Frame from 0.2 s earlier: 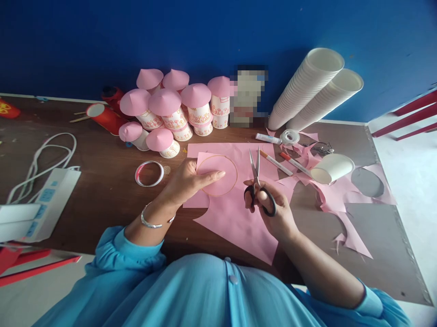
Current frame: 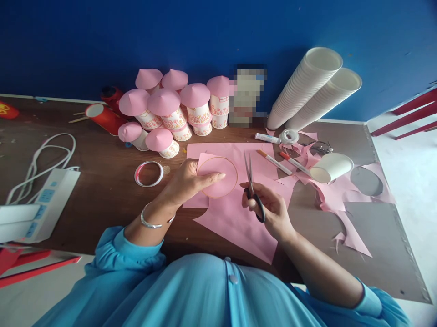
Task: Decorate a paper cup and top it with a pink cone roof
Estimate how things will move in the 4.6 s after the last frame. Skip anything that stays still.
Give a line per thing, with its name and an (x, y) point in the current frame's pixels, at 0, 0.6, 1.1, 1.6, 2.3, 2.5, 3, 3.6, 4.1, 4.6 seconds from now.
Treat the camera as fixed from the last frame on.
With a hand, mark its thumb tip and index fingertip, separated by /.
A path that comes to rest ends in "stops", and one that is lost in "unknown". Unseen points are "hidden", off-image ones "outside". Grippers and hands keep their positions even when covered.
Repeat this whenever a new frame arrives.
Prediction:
black-handled scissors: (252, 191) (246, 196) stops
pink paper piece with traced circle: (218, 176) (219, 179) (219, 180) (219, 180) (219, 178) (218, 177) (215, 175) (212, 171) (211, 170) (211, 167)
left hand: (227, 174)/(224, 174) (228, 177)/(228, 175) (228, 179)/(227, 176) (231, 179)/(228, 177) (227, 178)/(225, 177) (226, 178)/(221, 177) (225, 175)/(213, 180) (221, 168)/(209, 175) (220, 167)/(214, 169) (218, 163)/(214, 165)
right hand: (245, 200)/(240, 188) (236, 205)/(233, 194) (237, 205)/(233, 195) stops

